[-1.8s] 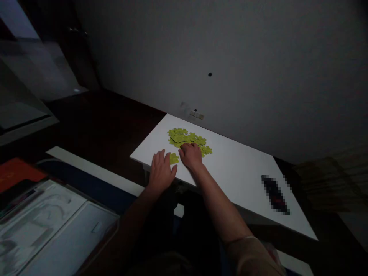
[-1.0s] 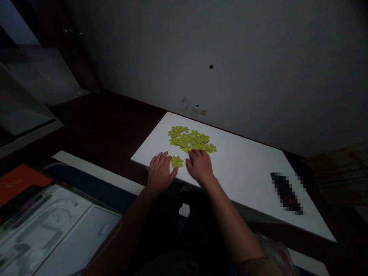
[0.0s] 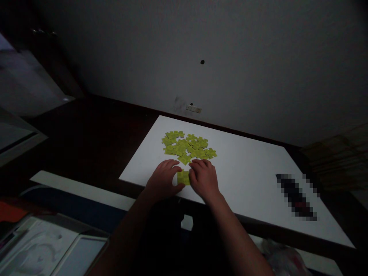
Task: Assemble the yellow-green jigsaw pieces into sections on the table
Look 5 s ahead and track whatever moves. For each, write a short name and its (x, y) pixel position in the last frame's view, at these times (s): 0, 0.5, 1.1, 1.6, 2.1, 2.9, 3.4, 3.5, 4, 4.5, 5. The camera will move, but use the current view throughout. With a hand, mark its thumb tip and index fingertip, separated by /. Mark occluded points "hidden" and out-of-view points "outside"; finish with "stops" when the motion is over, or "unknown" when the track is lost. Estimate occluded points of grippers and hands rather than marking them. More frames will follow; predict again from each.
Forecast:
yellow-green corner jigsaw piece: (183, 178) (166, 176) (166, 176) (166, 176) (166, 176) hidden hidden hidden hidden hidden hidden
yellow-green jigsaw piece: hidden hidden (181, 132) (190, 173) (183, 178) (186, 180) stops
jigsaw piece with multicoloured face: hidden hidden hidden (202, 164) (202, 164) (205, 168) (208, 171) stops
yellow-green jigsaw piece: hidden hidden hidden hidden hidden hidden hidden hidden hidden (198, 154) (206, 149)
left hand: (182, 184)/(182, 172) (161, 182)/(162, 172) (164, 181)/(164, 171) (179, 186)/(179, 175) (182, 182)/(182, 168) (183, 184)/(182, 172) stops
right hand: (191, 170)/(186, 166) (173, 137)/(172, 131) (179, 133)/(176, 130) (194, 175)/(185, 166) (186, 179)/(179, 174) (210, 173)/(203, 165) (213, 159)/(208, 152) (206, 150)/(202, 143) (203, 158)/(197, 153) (197, 159)/(196, 146) (209, 150)/(206, 147)

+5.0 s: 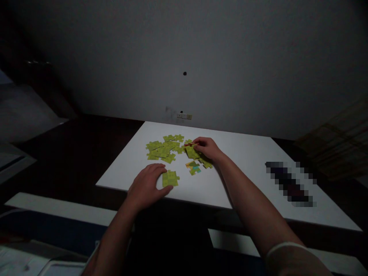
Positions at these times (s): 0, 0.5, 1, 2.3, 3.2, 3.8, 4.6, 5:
yellow-green jigsaw piece: (191, 146) (205, 142) (204, 141) (203, 141) hidden hidden hidden hidden
left hand: (168, 185)/(168, 173) (168, 184)/(167, 172) (169, 185)/(168, 173) (172, 152)/(167, 142) (164, 143)/(163, 141) (146, 140)/(149, 136) (158, 145)/(161, 141) (161, 147)/(162, 143)
right hand: (194, 148)/(192, 145) (209, 138)/(206, 139) (208, 140)/(205, 140) (209, 141)/(205, 141) (174, 156)/(170, 150) (192, 146)/(192, 148) unknown

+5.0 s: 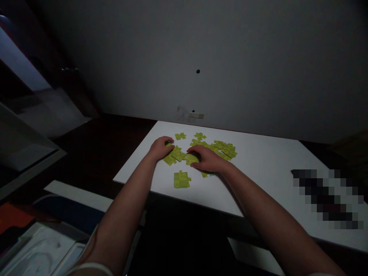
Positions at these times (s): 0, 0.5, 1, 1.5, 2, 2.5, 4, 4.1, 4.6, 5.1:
yellow-green jigsaw piece: hidden hidden (166, 144) (167, 146) (168, 147) (167, 136) (184, 179) (185, 180) (190, 183) (189, 184)
left hand: (173, 147)/(174, 143) (170, 144)/(170, 139) (158, 141)/(159, 136) (166, 152)/(168, 144) (166, 151)/(168, 145) (168, 139)/(166, 135) (180, 185)/(185, 175) (181, 185)/(187, 176) (193, 183)/(194, 175) (192, 185)/(194, 180)
right hand: (192, 164)/(187, 153) (187, 165)/(181, 155) (188, 162)/(186, 160) (186, 165)/(180, 159) (186, 163)/(182, 158) (195, 147)/(194, 147) (234, 137)/(233, 139) (233, 138)/(234, 140) (228, 145)/(225, 146) (234, 138)/(230, 138)

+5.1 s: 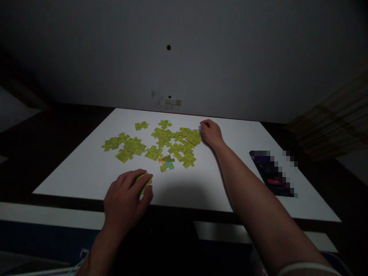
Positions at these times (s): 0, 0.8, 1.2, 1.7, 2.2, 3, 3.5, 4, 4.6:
yellow-green jigsaw piece: (145, 182) (147, 186) (147, 186) (147, 185) (147, 187) (146, 183) (146, 183) (154, 182) (157, 181)
yellow-green jigsaw piece: (198, 133) (205, 129) hidden hidden hidden hidden hidden (213, 133) (213, 133)
yellow-green jigsaw piece: hidden (194, 139) (193, 138) (193, 139) (205, 128) (198, 138) (200, 139) (181, 145) hidden
left hand: (147, 183)/(151, 176) (148, 184)/(151, 178) (147, 184)/(152, 179) (145, 184)/(152, 179) (145, 184)/(153, 179) (145, 185)/(143, 164) (146, 185)/(146, 166) (150, 186)/(146, 163) (157, 189)/(160, 179)
right hand: (200, 125)/(197, 125) (205, 125)/(205, 124) (191, 136)/(194, 133) (189, 143)/(192, 137) (207, 123)/(207, 122) (195, 143)/(195, 136) (199, 144)/(198, 137) (181, 145)/(181, 138) (168, 171)/(164, 158)

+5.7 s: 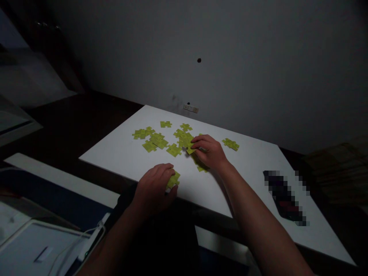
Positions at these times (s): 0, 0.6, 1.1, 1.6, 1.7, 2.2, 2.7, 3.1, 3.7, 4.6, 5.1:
jigsaw piece with multicoloured face: (191, 148) (190, 149) (190, 149) (195, 146) (194, 145) (194, 146) (197, 142) (198, 138) (196, 140) (185, 146) (182, 148)
yellow-green jigsaw piece: (173, 179) (194, 183) (195, 187) (187, 185) stops
yellow-green jigsaw piece: (174, 150) (174, 150) (174, 150) (174, 150) (174, 150) (176, 151) (176, 153) (178, 157) (177, 156) (183, 155) (181, 153)
left hand: (172, 184)/(176, 176) (191, 193)/(200, 185) (191, 199)/(201, 184) (179, 154)/(175, 145) (180, 154)/(176, 147) (176, 157)/(177, 145) (180, 158)/(177, 150) (179, 161)/(181, 153) (180, 161)/(180, 154) (181, 148)/(183, 138) (178, 147)/(185, 142)
right hand: (195, 149)/(190, 151) (194, 151)/(187, 150) (194, 150)/(188, 149) (200, 145)/(195, 145) (200, 145)/(196, 145) (200, 145)/(196, 145) (203, 142)/(198, 140) (201, 136)/(205, 137) (199, 138)/(203, 134) (189, 144)/(192, 147) (203, 152)/(200, 149)

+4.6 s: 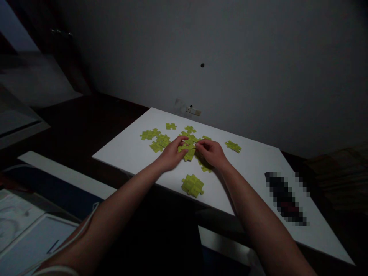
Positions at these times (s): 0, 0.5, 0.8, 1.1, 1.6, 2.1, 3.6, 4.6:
left hand: (186, 149)/(188, 139) (183, 148)/(189, 143) (183, 148)/(189, 144) (183, 148)/(189, 143) (183, 148)/(190, 144) (183, 148)/(190, 144) (184, 152)/(190, 149) (184, 152)/(190, 150)
right hand: (194, 145)/(196, 149) (206, 153)/(204, 151) (195, 156)/(197, 150) (197, 156)/(196, 148) (197, 156)/(196, 149) (197, 157)/(198, 151) (209, 149)/(208, 147) unknown

